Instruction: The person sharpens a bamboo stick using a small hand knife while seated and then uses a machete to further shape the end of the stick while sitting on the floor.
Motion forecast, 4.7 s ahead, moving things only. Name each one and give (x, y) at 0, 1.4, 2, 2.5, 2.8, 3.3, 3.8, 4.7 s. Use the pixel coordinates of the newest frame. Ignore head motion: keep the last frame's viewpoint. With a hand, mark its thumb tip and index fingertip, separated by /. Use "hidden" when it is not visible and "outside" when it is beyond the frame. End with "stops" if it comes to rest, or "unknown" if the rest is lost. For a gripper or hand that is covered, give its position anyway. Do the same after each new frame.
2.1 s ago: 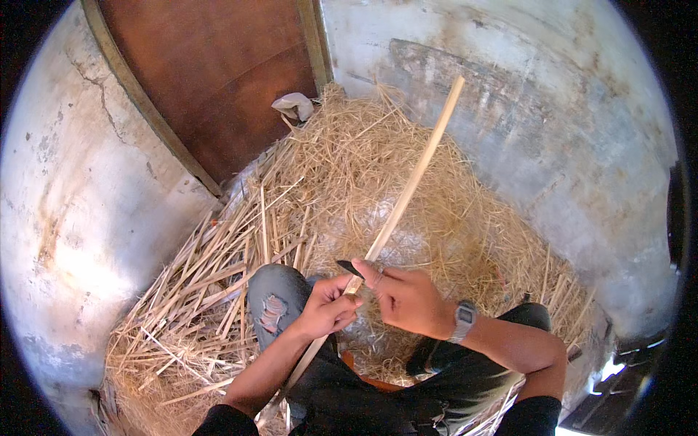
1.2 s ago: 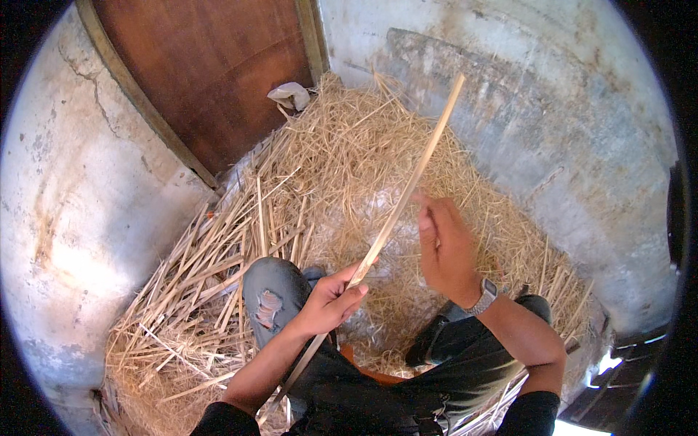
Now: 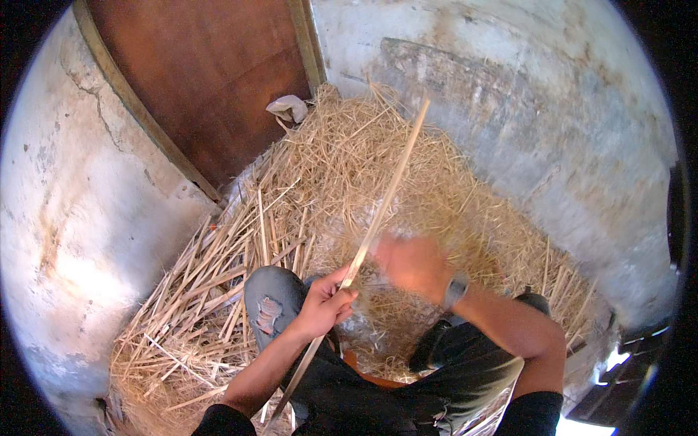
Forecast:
long bamboo strip: (365, 245) (369, 240) (368, 250) (393, 264) (374, 248) (392, 252) (371, 222) (376, 234)
small knife with pink handle: (377, 246) (386, 228) (461, 187) (502, 162) (520, 151) (476, 173) (406, 207) (384, 193)
left hand: (357, 293)/(361, 261) (353, 300)/(359, 266) (353, 305)/(361, 273) (354, 326)/(369, 294) (345, 317)/(361, 283) (359, 316)/(373, 283) (347, 302)/(361, 261) (352, 306)/(364, 267)
right hand: (370, 264)/(390, 256) (383, 233)/(404, 235) (400, 219)/(415, 217) (484, 161)/(490, 170) (519, 153)/(520, 171) (476, 144)/(474, 126) (412, 226)/(403, 205) (410, 210)/(385, 185)

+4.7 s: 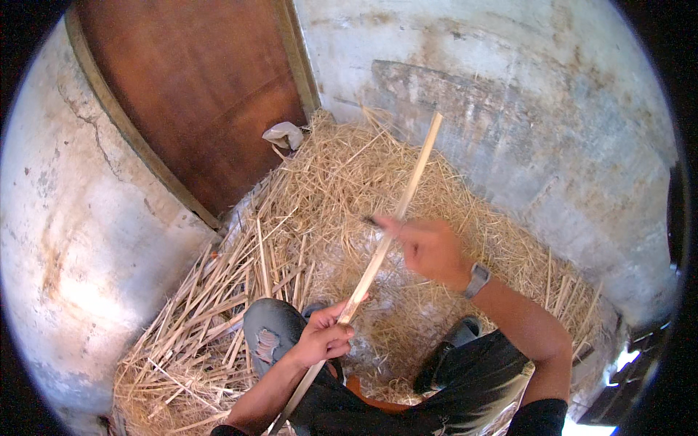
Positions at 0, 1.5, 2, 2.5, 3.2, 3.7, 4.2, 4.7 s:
small knife with pink handle: (381, 226) (378, 251) (367, 265) (401, 225) (372, 258) (371, 255) (368, 258) (366, 278)
right hand: (407, 240)/(381, 218) (398, 263)/(379, 244) (399, 275)/(371, 247) (412, 230)/(414, 229) (377, 280)/(378, 280) (379, 266)/(386, 265) (374, 272)/(382, 274) (367, 284)/(379, 279)

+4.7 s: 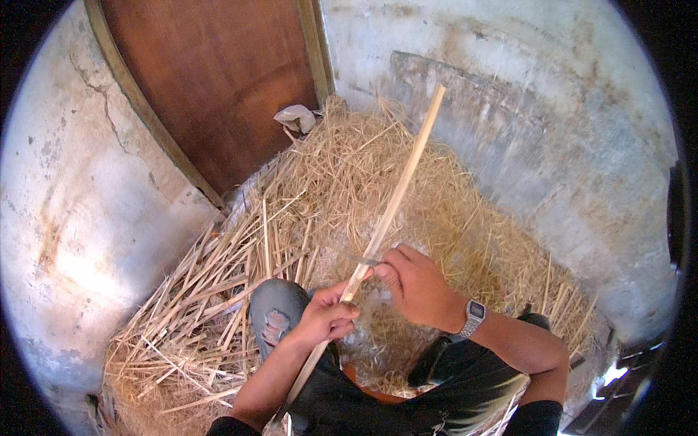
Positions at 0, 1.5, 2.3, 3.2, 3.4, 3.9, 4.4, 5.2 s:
long bamboo strip: (372, 250) (374, 266) (380, 260) (376, 258) (376, 258) (379, 253) (385, 252) (378, 246)
small knife with pink handle: (376, 264) (391, 248) (419, 232) (412, 227) (394, 246) (398, 229) (431, 193) (377, 279)
left hand: (356, 316)/(369, 278) (356, 319)/(371, 285) (354, 313)/(358, 284) stops
right hand: (378, 270)/(388, 266) (391, 254)/(405, 247) (405, 235)/(420, 235) (410, 240)/(419, 243) (396, 253)/(405, 258) (407, 233)/(409, 234) (433, 208)/(433, 207) (397, 269)/(396, 270)

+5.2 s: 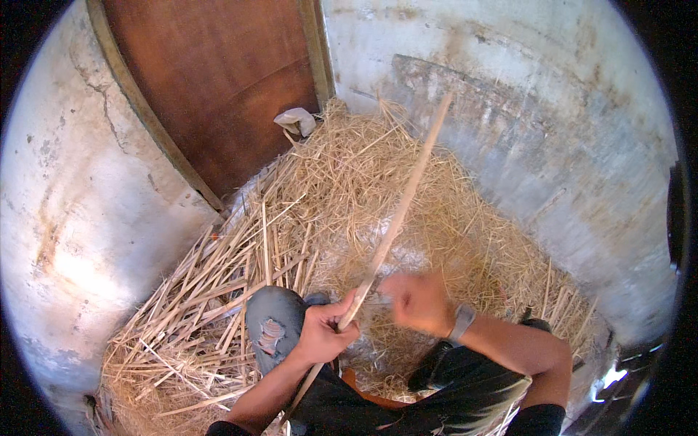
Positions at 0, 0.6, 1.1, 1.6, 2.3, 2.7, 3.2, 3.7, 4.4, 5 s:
long bamboo strip: (383, 251) (385, 251) (388, 251) (391, 266) (377, 265) (382, 271) (382, 274) (401, 279) (397, 264) (386, 262)
small knife with pink handle: (382, 284) (413, 215) (426, 219) (390, 262) (365, 295) (399, 263) (380, 295) (387, 322) (414, 257) (392, 257)
left hand: (357, 324)/(360, 292) (355, 328)/(359, 294) (357, 333)/(358, 298) (360, 335)/(364, 301) (356, 332)/(361, 296) (365, 327)/(364, 295) (367, 323)/(367, 299) (369, 327)/(375, 307) (370, 323)/(379, 295) (362, 318)/(367, 287)
right hand: (403, 274)/(401, 276) (421, 234)/(419, 229) (430, 239)/(425, 232) (396, 267)/(406, 272) (374, 303)/(384, 307) (386, 277)/(393, 286) (378, 304)/(391, 304) (393, 345)/(396, 337) (392, 278)/(407, 270) (398, 265)/(408, 264)

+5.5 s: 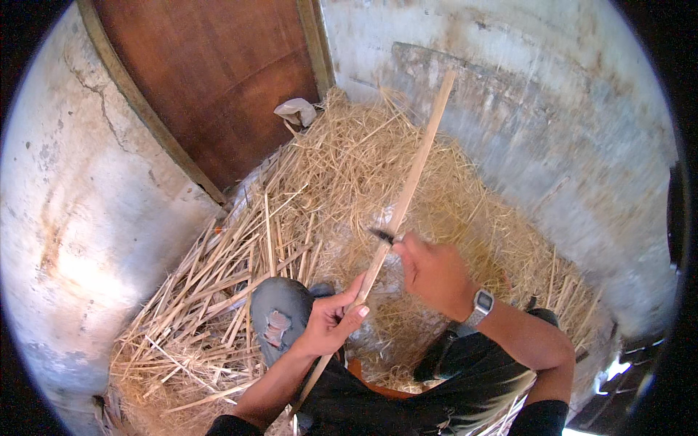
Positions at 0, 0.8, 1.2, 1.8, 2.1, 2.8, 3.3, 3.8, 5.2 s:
long bamboo strip: (385, 245) (384, 253) (388, 257) (387, 267) (378, 265) (374, 268) (368, 271) (379, 281) (372, 291)
small knife with pink handle: (392, 240) (367, 291) (397, 241) (389, 277) (411, 225) (368, 302) (374, 284) (508, 164) (391, 258)
left hand: (364, 309)/(365, 275) (354, 299)/(374, 279) (355, 304)/(375, 285) (368, 303)/(385, 290) (365, 305)/(380, 284) (365, 306)/(373, 302) (368, 292)/(364, 308) (370, 317)/(386, 308) (369, 317)/(380, 296)
right hand: (393, 261)/(405, 261) (379, 286)/(393, 285) (403, 252)/(414, 254) (376, 288)/(391, 285) (411, 239)/(407, 256) (366, 309)/(385, 302) (369, 293)/(395, 281) (506, 171)/(512, 180) (402, 259)/(413, 268)

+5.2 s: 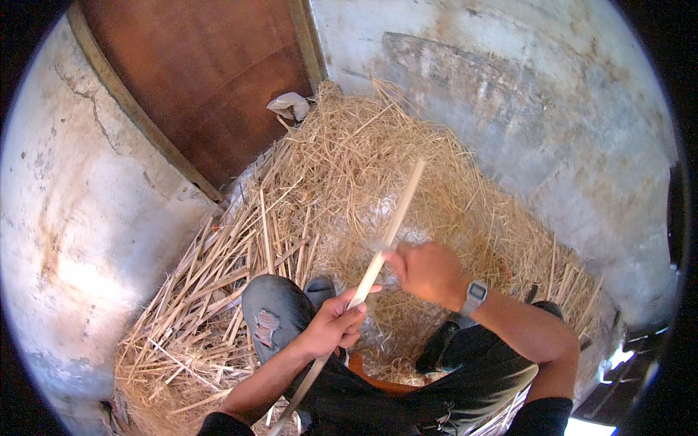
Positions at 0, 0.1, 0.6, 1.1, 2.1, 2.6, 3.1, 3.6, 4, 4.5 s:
long bamboo strip: (366, 283) (367, 290) (379, 271) (382, 274) (372, 270) (395, 256) (396, 251) (378, 255) (376, 272) (375, 261)
small knife with pink handle: (385, 249) (420, 195) (465, 158) (453, 145) (371, 248) (430, 185) (446, 159) (367, 288) (409, 194) (405, 195)
left hand: (364, 310)/(375, 288) (363, 313)/(376, 294) (367, 298)/(380, 280) (371, 314)/(376, 283) (369, 302)/(371, 270) (382, 316)/(376, 275) (374, 313)/(377, 279) (363, 305)/(369, 276) (368, 304)/(377, 277) (374, 316)/(375, 272)
right hand: (396, 250)/(408, 258) (425, 207)/(435, 219) (468, 161)/(466, 170) (465, 157)/(452, 137) (398, 256)/(374, 232) (422, 198)/(422, 168) (454, 174)/(453, 177) (383, 290)/(355, 270) (427, 215)/(415, 184) (416, 224)/(400, 189)

